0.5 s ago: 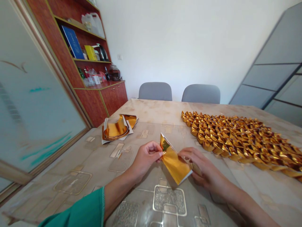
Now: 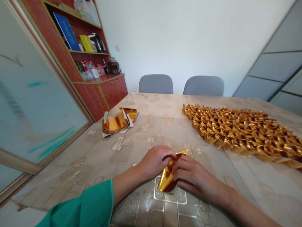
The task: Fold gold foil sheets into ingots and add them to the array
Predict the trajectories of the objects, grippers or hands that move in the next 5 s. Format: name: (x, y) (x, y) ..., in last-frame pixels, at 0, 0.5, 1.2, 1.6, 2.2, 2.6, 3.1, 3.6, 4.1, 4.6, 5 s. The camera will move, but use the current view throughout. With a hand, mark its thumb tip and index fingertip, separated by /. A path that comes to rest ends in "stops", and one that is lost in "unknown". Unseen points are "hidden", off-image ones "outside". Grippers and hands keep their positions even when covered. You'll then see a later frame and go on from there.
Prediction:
folded gold foil sheet: (169, 172) (169, 169) (167, 168) (167, 167) (168, 168) (169, 168) (170, 165) (174, 169) (175, 166) stops
left hand: (173, 158)/(178, 163) (166, 163)/(170, 168) (158, 193)/(165, 187) (159, 193)/(165, 188) (160, 192)/(169, 187) (163, 188)/(169, 186) (170, 183)/(166, 183) (174, 175)/(171, 170) (173, 177)/(172, 165) (171, 176)/(172, 165) (172, 176)/(174, 162)
right hand: (174, 182)/(172, 185) (172, 176)/(172, 180) (173, 171)/(175, 176) (172, 171)/(174, 175) (173, 173)/(173, 174) (176, 172)/(174, 174) (173, 171)/(174, 176) (176, 172)/(176, 172) (177, 174)/(173, 159) (177, 172)/(175, 158) (178, 155)/(174, 154)

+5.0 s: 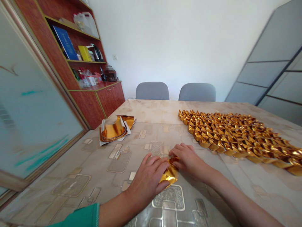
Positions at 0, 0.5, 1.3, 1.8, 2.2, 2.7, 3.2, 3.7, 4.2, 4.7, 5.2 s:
folded gold foil sheet: (171, 172) (175, 166) (173, 176) (170, 172) (169, 171) stops
left hand: (170, 182)/(171, 168) (163, 167)/(165, 170) (167, 195)/(172, 184) (165, 181)/(168, 181) (161, 181)/(165, 182) (165, 183)/(169, 177) (166, 184)/(168, 176) (165, 185)/(170, 175) (164, 184)/(169, 176) (163, 186)/(169, 179) (163, 186)/(169, 179)
right hand: (175, 160)/(171, 160) (184, 165)/(184, 169) (182, 181)/(178, 183) (179, 175)/(177, 180) (177, 171)/(178, 176) (177, 167)/(177, 170) (177, 167)/(176, 170) (174, 167)/(176, 170) (176, 165)/(175, 168) stops

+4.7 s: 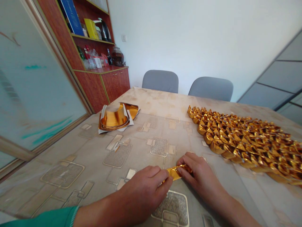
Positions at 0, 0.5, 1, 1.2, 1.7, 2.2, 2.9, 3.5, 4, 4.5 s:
left hand: (165, 191)/(172, 184) (164, 191)/(172, 183) (164, 191)/(172, 182) (164, 191)/(171, 183) (166, 192)/(174, 182) (165, 191)/(169, 185) (164, 191)/(177, 182) (165, 193)/(176, 184) (160, 207)/(170, 189) (169, 171)/(166, 167)

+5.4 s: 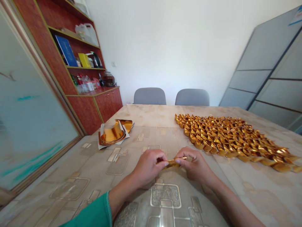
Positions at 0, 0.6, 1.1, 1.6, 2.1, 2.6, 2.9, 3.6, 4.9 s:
folded gold foil sheet: (172, 163) (173, 161) (172, 161) (168, 152) (166, 147) (168, 154) (171, 157) (170, 157) (171, 159)
left hand: (167, 162)/(167, 167) (169, 160)/(166, 164) (174, 159)/(171, 161) (169, 151)/(167, 151) (166, 149)/(163, 150) (165, 151)/(164, 151) (169, 155)/(168, 153) (170, 154)/(165, 155) (171, 155)/(165, 156)
right hand: (175, 159)/(176, 163) (188, 145)/(183, 154) (179, 151)/(178, 153) (170, 160)/(173, 164) (169, 161)/(175, 165) (175, 162)/(170, 147) (173, 164)/(169, 164) (174, 169)/(173, 169) (176, 165)/(170, 167)

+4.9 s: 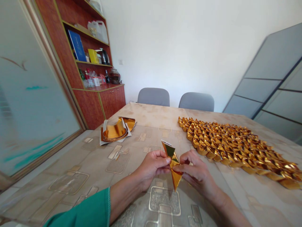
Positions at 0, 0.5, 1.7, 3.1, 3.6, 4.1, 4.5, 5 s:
folded gold foil sheet: (173, 163) (172, 155) (172, 154) (174, 156) (172, 155) (172, 155) (169, 153) (169, 154)
left hand: (174, 159)/(167, 159) (175, 159)/(169, 158) (175, 157)/(170, 158) (175, 162)/(177, 160) (176, 160)/(174, 161) (176, 161)/(174, 162) (172, 155)/(170, 153) (172, 156)/(170, 156)
right hand: (178, 170)/(172, 171) (178, 165)/(178, 168) (178, 163)/(178, 168) (176, 163)/(179, 167) (177, 162)/(179, 164) (176, 162)/(181, 169) (174, 161)/(176, 165) (174, 162)/(177, 167)

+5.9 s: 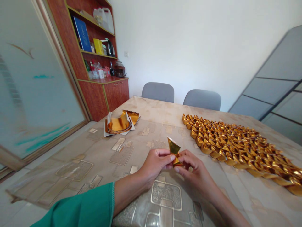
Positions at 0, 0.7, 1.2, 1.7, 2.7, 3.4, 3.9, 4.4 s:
left hand: (179, 156)/(177, 159) (178, 156)/(178, 155) (175, 155)/(176, 157) (174, 153)/(173, 155) (177, 152)/(177, 153) (178, 154)/(180, 154) (180, 157)/(178, 159) (177, 154)/(175, 154)
right hand: (174, 166)/(173, 167) (177, 162)/(177, 166) (176, 163)/(175, 167) (177, 166)/(172, 167) (180, 159)/(180, 163) (181, 156)/(183, 163) (177, 160)/(179, 165) (177, 159)/(180, 163)

